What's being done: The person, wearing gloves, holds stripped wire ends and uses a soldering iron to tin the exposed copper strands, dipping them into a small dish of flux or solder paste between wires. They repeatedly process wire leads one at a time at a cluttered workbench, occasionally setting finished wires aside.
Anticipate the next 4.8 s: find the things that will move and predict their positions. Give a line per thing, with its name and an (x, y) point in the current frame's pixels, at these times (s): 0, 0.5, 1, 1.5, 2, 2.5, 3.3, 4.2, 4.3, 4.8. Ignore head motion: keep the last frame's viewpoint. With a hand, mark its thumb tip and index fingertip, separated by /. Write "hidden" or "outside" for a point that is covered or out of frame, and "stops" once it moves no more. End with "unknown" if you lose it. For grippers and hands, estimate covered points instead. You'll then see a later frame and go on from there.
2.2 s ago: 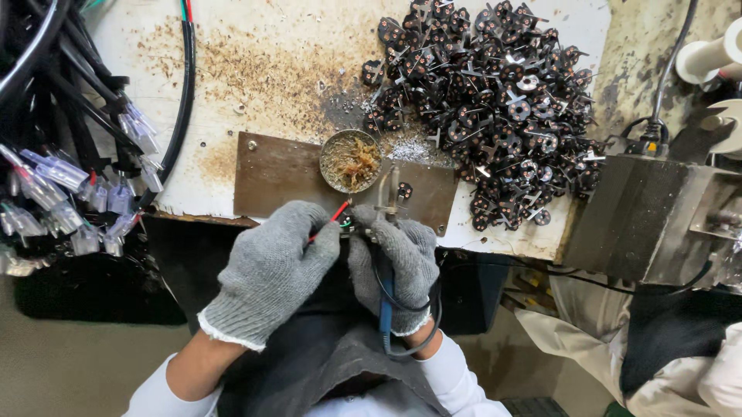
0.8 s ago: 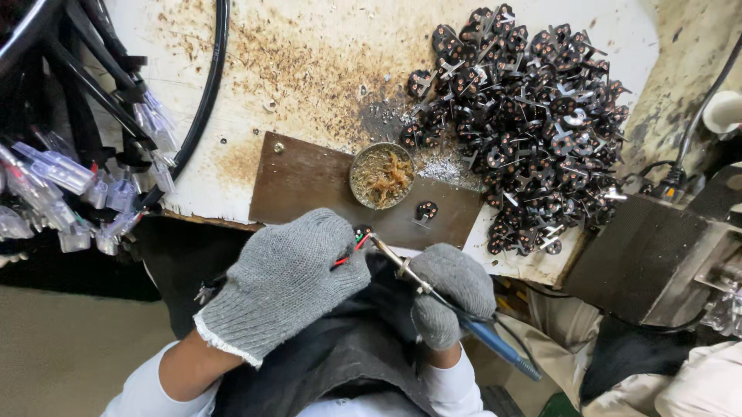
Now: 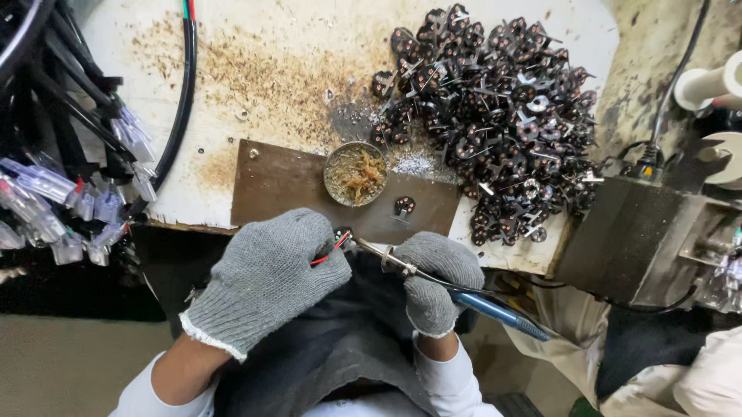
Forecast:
blue-handled soldering iron: (446, 290) (439, 298) (424, 303) (427, 301) (423, 307) (431, 298) (440, 251) (440, 245) (454, 206) (427, 229)
black cable with red and green leads: (332, 248) (334, 250) (335, 249) (336, 249) (336, 248) (335, 246) (345, 240) (315, 220) (315, 221) (316, 234)
round black contact disc: (403, 206) (403, 206) (403, 206) (403, 206) (403, 206) (403, 206) (407, 204) (366, 216) stops
left hand: (343, 263)/(316, 254) (349, 269)/(320, 255) (350, 266)/(325, 251) (350, 262)/(327, 250) (352, 267)/(325, 250) (352, 266)/(323, 249) (355, 249)/(331, 243) (329, 231)/(301, 231) (328, 229)/(298, 231) (331, 242)/(302, 241)
right hand: (403, 280)/(399, 261) (398, 278)/(400, 259) (391, 286)/(392, 267) (393, 294)/(395, 269) (388, 297)/(392, 270) (396, 288)/(396, 267) (426, 215)/(455, 197) (404, 206)/(444, 179) (415, 170)/(454, 140) (412, 197)/(425, 174)

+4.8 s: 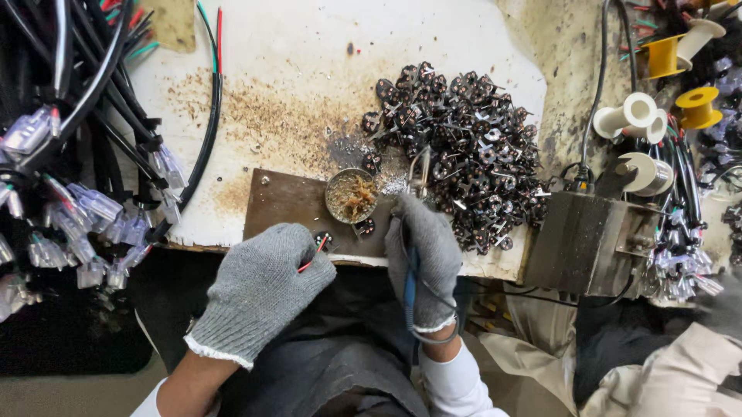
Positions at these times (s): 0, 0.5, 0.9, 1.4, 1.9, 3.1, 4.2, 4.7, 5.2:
blue-handled soldering iron: (412, 243) (399, 259) (391, 268) (396, 278) (399, 257) (406, 329) (415, 297) (432, 300) (420, 295)
black cable with red and green leads: (313, 255) (312, 254) (311, 255) (253, 303) hidden hidden hidden hidden hidden
black cable with red and green leads: (211, 130) (211, 130) (211, 130) (211, 130) hidden (351, 341) (367, 297) (368, 316) (372, 305)
left hand: (327, 261)/(300, 261) (326, 264)/(302, 262) (322, 261)/(298, 263) (244, 298)/(243, 284) outside (341, 331)/(347, 306) (348, 298)/(352, 296) (367, 335)/(361, 334) (359, 313)/(357, 299)
right hand: (397, 217)/(406, 196) (384, 234)/(389, 220) (387, 253)/(385, 232) (379, 245)/(383, 235) (381, 232)/(389, 219) (381, 306)/(405, 287) (371, 304)/(402, 264) (381, 304)/(413, 258) (372, 305)/(404, 258)

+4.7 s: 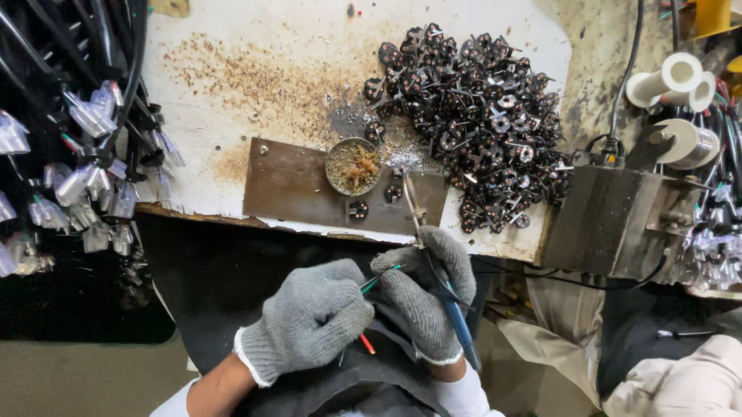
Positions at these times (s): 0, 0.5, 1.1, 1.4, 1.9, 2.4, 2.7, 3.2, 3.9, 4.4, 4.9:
blue-handled soldering iron: (441, 278) (428, 273) (424, 249) (413, 249) (417, 262) (438, 296) (412, 298) (422, 295) (416, 301) (419, 293) (493, 263)
black cable with red and green leads: (366, 287) (369, 278) (322, 204) (332, 219) (326, 244) (329, 244) (333, 243) (331, 246) (330, 247) (331, 245) (333, 241)
left hand: (369, 309)/(363, 308) (362, 287)/(360, 273) (345, 208)/(331, 203) (342, 216)/(331, 208) (346, 242)/(337, 225) (351, 248)/(339, 233) (352, 250)/(342, 238) (354, 247)/(340, 234) (351, 246)/(342, 233) stops
right hand: (388, 281)/(422, 235) (378, 281)/(411, 233) (384, 240)/(405, 225) (379, 233)/(396, 224) (393, 255)/(409, 228) (401, 289)/(406, 269) (389, 287)/(395, 269) (391, 295)/(396, 266) (385, 292)/(393, 267) (384, 286)/(393, 259) (480, 245)/(478, 231)

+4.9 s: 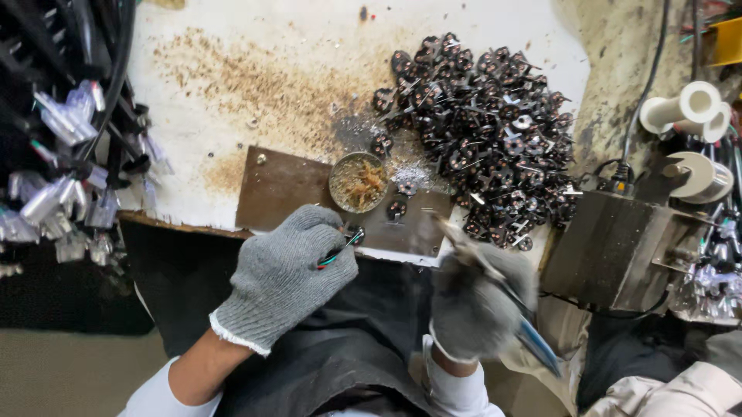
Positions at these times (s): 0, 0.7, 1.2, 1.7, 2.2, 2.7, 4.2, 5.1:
blue-handled soldering iron: (496, 290) (433, 280) (458, 284) (448, 301) (405, 307) (424, 273) (391, 277) (441, 311)
black cable with red and green leads: (330, 258) (331, 260) (326, 260) (336, 287) (350, 294) (335, 215) (348, 243) (353, 244)
round black contact disc: (355, 234) (355, 235) (355, 237) (352, 266) (358, 279) (364, 222) (353, 238) (354, 238)
left hand: (351, 257)/(337, 245) (352, 257)/(339, 247) (346, 272)/(336, 238) (338, 308)/(332, 288) (344, 307)/(341, 290) (351, 221)/(339, 217) (345, 257)/(336, 249) (349, 261)/(337, 258)
right hand: (484, 270)/(482, 254) (421, 254)/(431, 241) (439, 255)/(434, 247) (391, 295)/(438, 264) (358, 297)/(408, 260) (389, 243)/(420, 235) (352, 260)/(376, 240) (411, 299)/(407, 283)

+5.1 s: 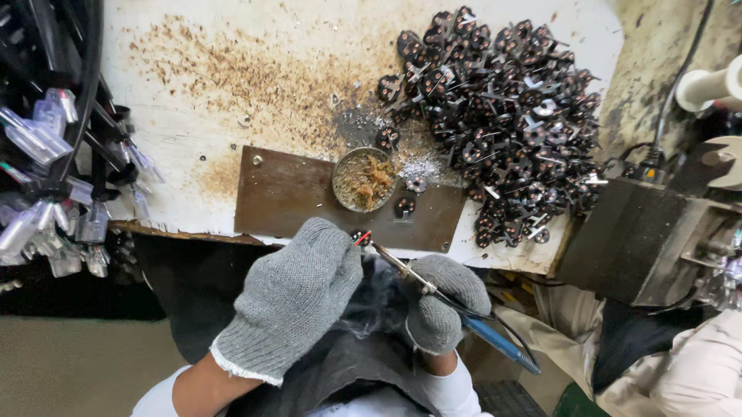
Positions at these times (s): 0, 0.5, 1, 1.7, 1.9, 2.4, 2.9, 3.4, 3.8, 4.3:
blue-handled soldering iron: (452, 306) (432, 320) (431, 318) (433, 319) (438, 311) (436, 308) (436, 302) (593, 341) (456, 275) (453, 269)
black cable with red and green leads: (359, 241) (355, 248) (347, 249) (352, 250) (351, 249) (347, 251) (346, 248) (349, 244) (356, 239) (302, 239)
round black contact disc: (359, 237) (361, 238) (358, 241) (359, 239) (360, 241) (361, 241) (361, 241) (360, 244) (357, 244) (309, 231)
left hand: (355, 258)/(342, 256) (353, 264)/(340, 259) (351, 263)/(333, 255) (354, 266)/(339, 257) (356, 266)/(339, 254) (358, 262)/(339, 252) (358, 255)/(339, 250) (360, 252)/(337, 249) (358, 246)/(342, 248) (319, 238)/(299, 241)
right hand: (421, 294)/(417, 276) (400, 301)/(400, 280) (394, 312)/(393, 284) (400, 307)/(401, 285) (398, 291)/(399, 273) (403, 291)/(401, 271) (403, 287)/(400, 265) (493, 270)/(500, 254) (437, 234)/(461, 216) (401, 224)/(438, 199)

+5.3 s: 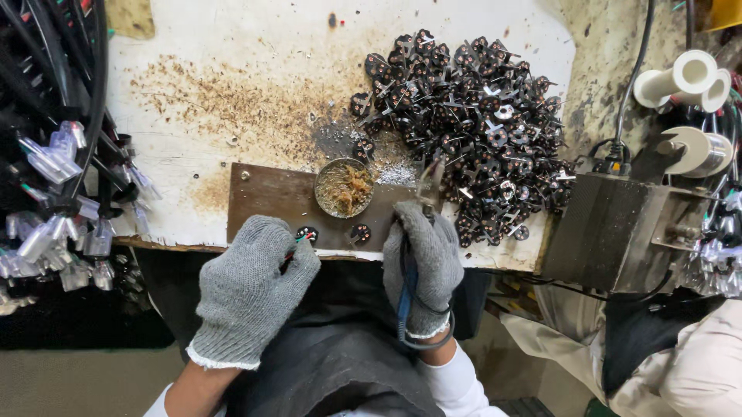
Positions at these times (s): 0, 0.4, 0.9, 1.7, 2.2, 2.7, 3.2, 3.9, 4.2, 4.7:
blue-handled soldering iron: (412, 255) (387, 274) (379, 288) (392, 243) (491, 306) (487, 325) (428, 318) (396, 315) (422, 312) (394, 340)
black cable with red and green leads: (296, 246) (292, 247) (281, 248) outside hidden hidden hidden hidden hidden hidden
black cable with red and green leads: hidden hidden hidden hidden hidden (353, 286) (342, 315) (338, 303) (359, 285) (341, 265)
round black contact disc: (306, 235) (307, 235) (304, 234) outside outside outside hidden hidden hidden hidden
left hand: (307, 246)/(288, 250) (307, 244)/(289, 246) (303, 231)/(276, 225) outside (91, 80)/(68, 57) (240, 322)/(251, 293) (287, 322)/(302, 297) (343, 314)/(342, 296) (353, 295)/(354, 288) (337, 283)/(341, 279)
right hand: (402, 224)/(406, 207) (358, 249)/(381, 226) (376, 247)/(381, 225) (391, 205)/(380, 197) (431, 252)/(461, 234) (456, 280)/(481, 255) (393, 286)/(401, 277) (370, 296)/(398, 261) (389, 295)/(434, 255) (358, 322)/(406, 284)

